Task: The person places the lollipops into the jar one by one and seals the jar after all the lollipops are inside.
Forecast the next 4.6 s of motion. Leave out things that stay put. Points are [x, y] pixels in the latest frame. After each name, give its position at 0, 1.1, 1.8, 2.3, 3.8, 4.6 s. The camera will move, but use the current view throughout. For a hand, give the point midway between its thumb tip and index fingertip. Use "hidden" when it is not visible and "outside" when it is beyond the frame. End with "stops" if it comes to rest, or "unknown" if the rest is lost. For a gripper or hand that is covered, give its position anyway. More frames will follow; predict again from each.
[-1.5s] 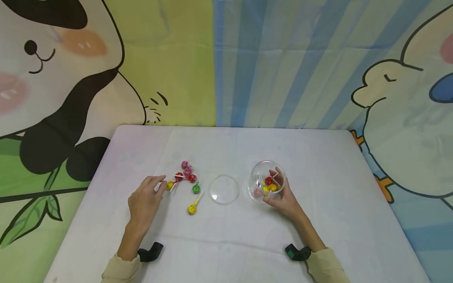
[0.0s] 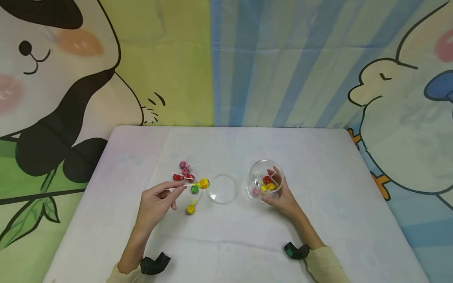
yellow lollipop: [203, 184] [253, 180] [273, 184] [271, 181] hidden hidden
left hand: [181, 189] [235, 179] [267, 181] [263, 183] [196, 195] [198, 198]

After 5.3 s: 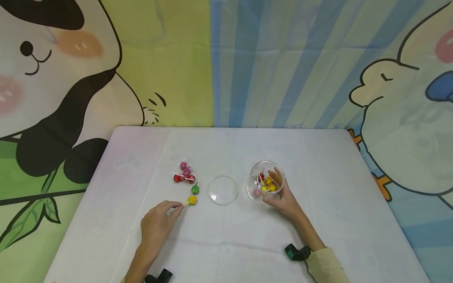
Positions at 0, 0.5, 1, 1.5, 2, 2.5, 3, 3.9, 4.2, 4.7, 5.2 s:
yellow lollipop: [192, 200] [198, 208] [210, 208] [223, 203] [235, 190] [259, 181] [270, 181] [270, 184] hidden hidden hidden
left hand: [180, 208] [181, 215] [190, 208] [202, 200] [215, 192] [241, 179] [262, 177] [264, 179] [266, 177] [208, 183] [187, 184]

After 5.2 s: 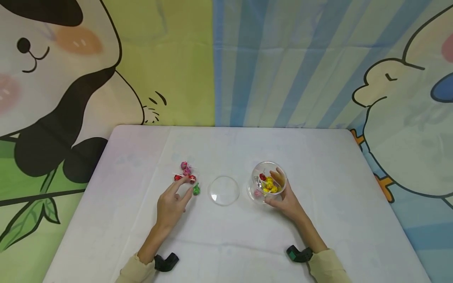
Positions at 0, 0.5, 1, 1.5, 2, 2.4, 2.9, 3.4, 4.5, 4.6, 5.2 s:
green lollipop: [196, 190] [196, 190] [192, 194] [192, 198] [205, 199] [209, 184] [222, 179] [249, 179] [273, 189] stops
left hand: [188, 184] [197, 177] [178, 195] [174, 207] [186, 203] [193, 192] [203, 189] [227, 181] [266, 182] [266, 183] [256, 176]

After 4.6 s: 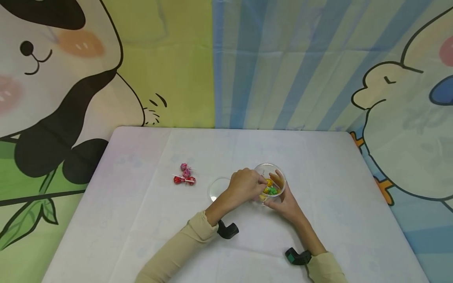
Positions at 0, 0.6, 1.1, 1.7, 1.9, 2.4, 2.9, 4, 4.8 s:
red lollipop: [178, 180] [178, 180] [178, 180] [178, 180] [178, 181] [181, 182] [183, 183] [191, 190] [229, 188]
left hand: [265, 185] [255, 178] [206, 198] [189, 187] [189, 182] [191, 180] [177, 182] [171, 194] [213, 186]

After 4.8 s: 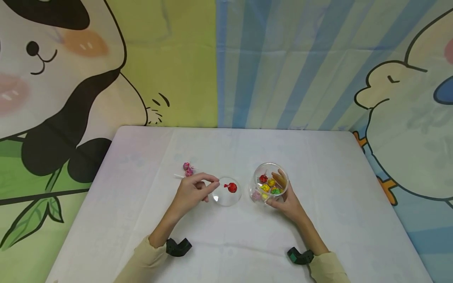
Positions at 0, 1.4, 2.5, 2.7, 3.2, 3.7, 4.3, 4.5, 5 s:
red lollipop: [231, 187] [273, 185] stops
red lollipop: [194, 180] [194, 180] [194, 180] [194, 180] [193, 180] [192, 179] [192, 180] [192, 181] [207, 180]
left hand: [216, 185] [269, 184] [214, 190] [195, 187] [176, 180] [173, 182] [173, 183] [172, 184] [188, 186]

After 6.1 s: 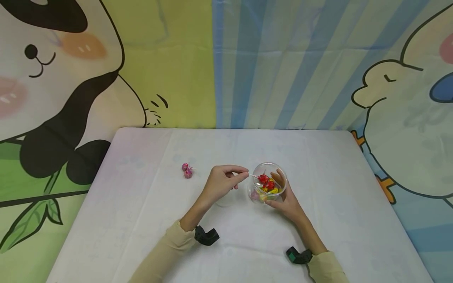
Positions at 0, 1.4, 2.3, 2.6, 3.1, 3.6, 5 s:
red lollipop: [263, 179] [274, 190] stops
pink lollipop: [188, 175] [188, 175] [188, 175] [188, 175] [185, 175] [186, 177] [241, 182]
left hand: [247, 175] [261, 178] [196, 168] [187, 160] [174, 172] [170, 187] [220, 181]

